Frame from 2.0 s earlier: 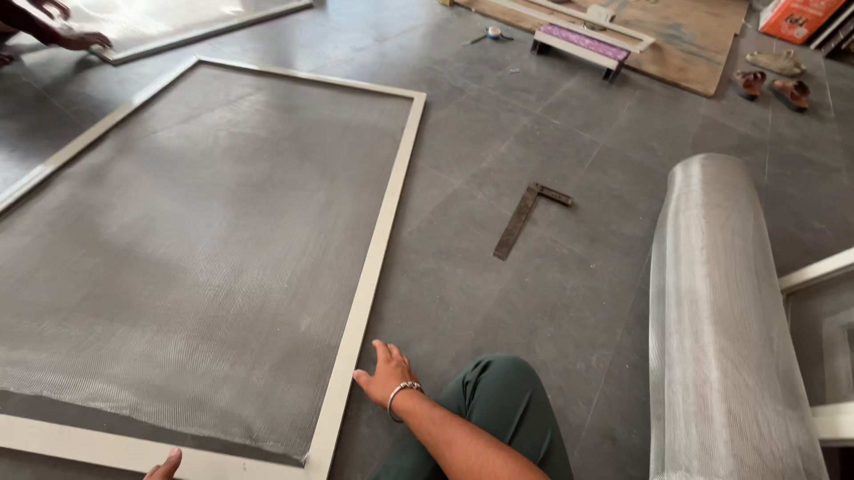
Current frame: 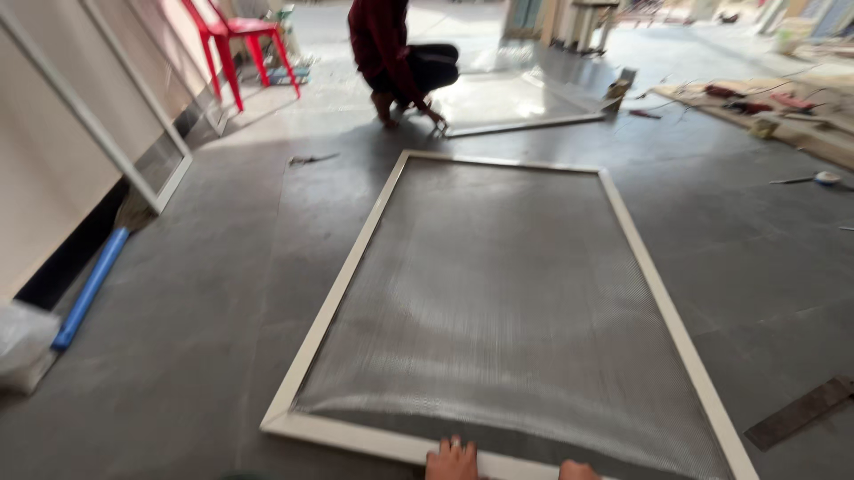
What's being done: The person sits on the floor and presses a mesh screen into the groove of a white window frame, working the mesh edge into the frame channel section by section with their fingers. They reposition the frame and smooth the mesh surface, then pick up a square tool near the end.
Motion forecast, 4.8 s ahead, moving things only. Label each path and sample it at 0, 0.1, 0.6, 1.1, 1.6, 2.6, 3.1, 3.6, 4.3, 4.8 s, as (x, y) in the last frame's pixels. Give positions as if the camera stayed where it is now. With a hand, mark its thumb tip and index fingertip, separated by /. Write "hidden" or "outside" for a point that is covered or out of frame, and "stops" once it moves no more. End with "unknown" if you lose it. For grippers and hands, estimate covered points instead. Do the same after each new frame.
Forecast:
white window frame: (340, 296) (338, 288) (280, 351) (280, 351) (330, 285) (354, 280) stops
wire mesh screen sheet: (496, 287) (500, 306) (342, 357) (342, 357) (475, 292) (476, 299) (466, 291) (465, 286) stops
left hand: (498, 470)/(475, 432) outside/(473, 464) outside (265, 399)/(267, 395) (304, 388)/(283, 389) (347, 337)/(336, 318) stops
right hand: (545, 471)/(564, 465) outside outside (440, 441)/(439, 425) (473, 446)/(485, 445) (473, 257)/(494, 248) (419, 242)/(430, 233) (397, 250)/(402, 239) (384, 259)/(388, 248) (378, 264)/(381, 252)

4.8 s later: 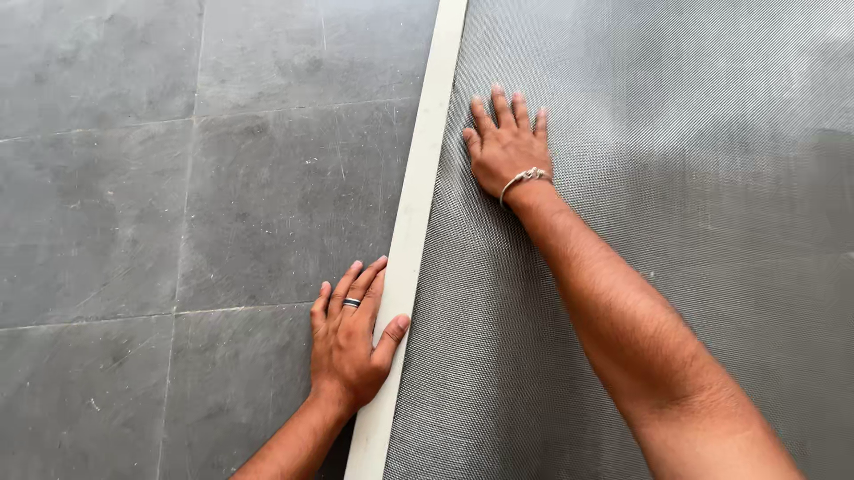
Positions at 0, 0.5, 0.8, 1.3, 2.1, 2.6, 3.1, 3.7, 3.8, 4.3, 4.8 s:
white window frame: (418, 193) (417, 203) (415, 254) (399, 348) (410, 317) (411, 240) (382, 268) (392, 415) (395, 421) (424, 434) outside
wire mesh screen sheet: (640, 200) (726, 235) (781, 407) outside outside outside (719, 318) (640, 454) (631, 450) (629, 422) (650, 417)
left hand: (404, 317)/(381, 269) (413, 300)/(389, 239) (404, 376)/(376, 320) outside outside/(353, 466) (414, 479)/(354, 446) outside outside outside outside outside
right hand: (466, 131)/(475, 96) (439, 235)/(452, 188) (455, 449)/(462, 380) outside outside outside outside outside outside outside outside

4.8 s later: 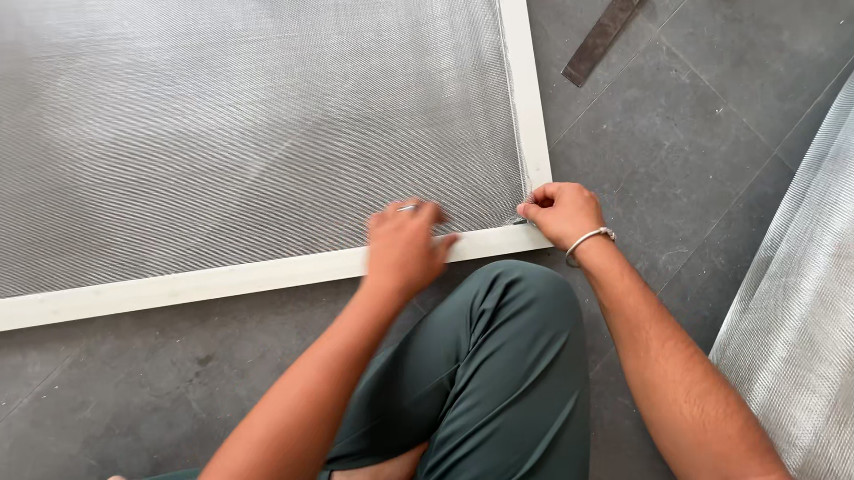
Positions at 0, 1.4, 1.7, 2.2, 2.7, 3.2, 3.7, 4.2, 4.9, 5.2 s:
white window frame: (254, 277) (284, 276) (280, 274) (286, 275) (276, 277) (276, 278) (267, 274) (260, 277) (250, 277) (248, 278)
wire mesh screen sheet: (267, 127) (287, 137) (282, 136) (289, 133) (281, 133) (279, 132) (271, 130) (265, 137) (252, 133) (256, 136)
left hand: (455, 238)/(438, 220) (495, 238)/(481, 228) (495, 238)/(481, 226) (497, 220)/(484, 217) (497, 213)/(484, 207) (496, 211)/(483, 206) (419, 207)/(417, 192) (404, 217)/(392, 189) (405, 215)/(394, 184) (405, 216)/(395, 183)
right hand: (520, 209)/(528, 204) (508, 214)/(519, 208) (506, 210)/(516, 204) (512, 224)/(517, 208) (508, 216)/(519, 202) (510, 214)/(522, 200) (509, 204)/(507, 195) (498, 218)/(498, 216) (493, 223)/(492, 220) (490, 224)/(487, 216)

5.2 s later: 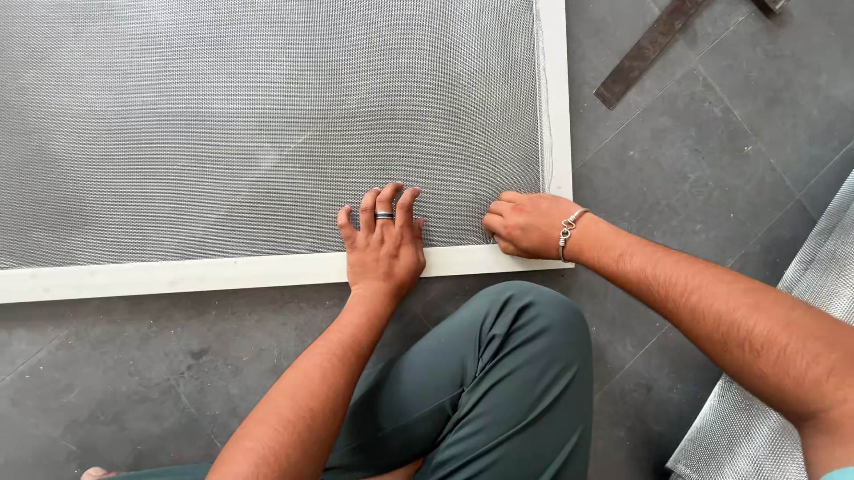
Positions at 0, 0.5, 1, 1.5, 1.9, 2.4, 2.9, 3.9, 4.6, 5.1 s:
white window frame: (254, 272) (254, 271) (250, 271) (257, 269) (249, 271) (257, 271) (241, 270) (236, 271) (231, 270) (177, 272)
wire mesh screen sheet: (274, 128) (273, 124) (274, 124) (265, 110) (258, 113) (266, 118) (257, 116) (251, 114) (241, 119) (237, 121)
left hand: (417, 223)/(410, 188) (415, 222)/(410, 187) (418, 223)/(412, 186) (418, 222)/(411, 185) (417, 223)/(411, 187) (417, 223)/(410, 186) (415, 220)/(409, 184) (416, 220)/(407, 183) (415, 221)/(410, 188) (298, 233)/(265, 196)
right hand: (501, 238)/(499, 230) (498, 240)/(500, 237) (488, 227)/(486, 219) (478, 245)/(475, 240) (485, 244)/(480, 241) (475, 232)/(475, 221) (469, 244)/(468, 240) (453, 242)/(451, 240) (465, 202)/(460, 197) (447, 239)/(441, 241)

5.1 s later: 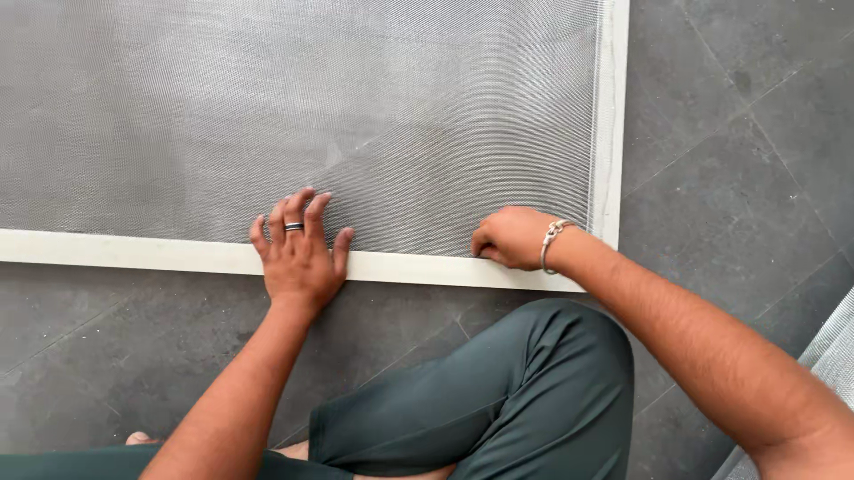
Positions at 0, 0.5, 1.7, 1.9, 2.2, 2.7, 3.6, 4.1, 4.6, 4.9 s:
white window frame: (233, 257) (209, 256) (227, 253) (222, 253) (221, 250) (217, 249) (220, 251) (219, 249) stops
wire mesh screen sheet: (307, 123) (265, 111) (288, 119) (287, 118) (280, 111) (277, 114) (284, 119) (273, 111) (263, 105) (256, 91)
left hand: (346, 233)/(322, 195) (350, 229)/(319, 185) (352, 227)/(321, 182) (352, 228)/(321, 182) (353, 225)/(322, 179) (354, 225)/(323, 180) (353, 226)/(322, 178) (354, 225)/(322, 177) (354, 222)/(324, 176) (354, 222)/(333, 179)
right hand: (487, 255)/(480, 255) (488, 255)/(481, 254) (477, 250)/(477, 245) (474, 240)/(473, 234) (470, 251)/(468, 248) (460, 237)/(459, 232) (453, 244)/(447, 240) (434, 237)/(434, 231) (430, 248)/(430, 243) (428, 235)/(430, 228)

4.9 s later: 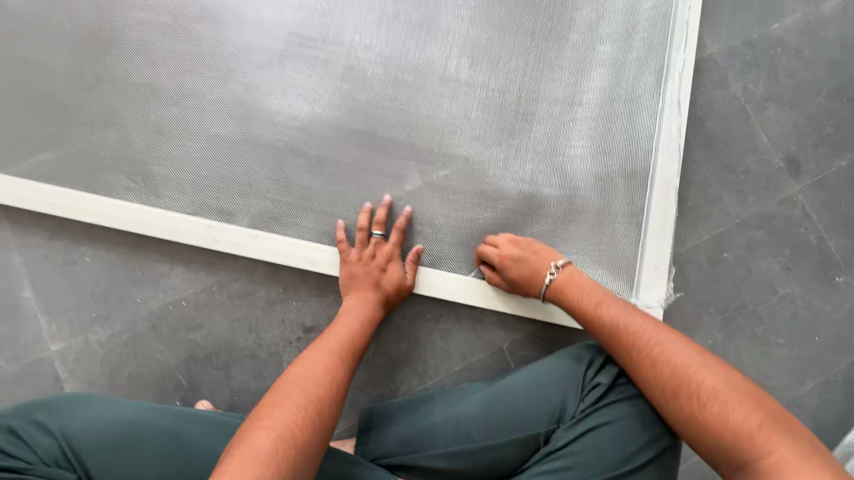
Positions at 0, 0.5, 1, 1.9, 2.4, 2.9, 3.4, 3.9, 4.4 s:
white window frame: (294, 252) (225, 235) (256, 245) (345, 268) (350, 270) (271, 261) stops
wire mesh screen sheet: (354, 123) (332, 21) (352, 32) (349, 81) (352, 106) (349, 37) (353, 86) (359, 114) (362, 117)
left hand: (417, 248)/(404, 207) (359, 204)/(334, 160) (387, 210)/(353, 165) (317, 216)/(280, 175) (327, 230)/(312, 185) (379, 250)/(368, 200) (377, 247)/(366, 198) stops
right hand: (483, 270)/(485, 263) (479, 275)/(480, 272) (517, 271)/(513, 266) (558, 271)/(560, 263) (548, 267)/(548, 260) (542, 265)/(545, 259) (537, 266)/(539, 261) (532, 265)/(526, 260) (520, 257)/(521, 253)

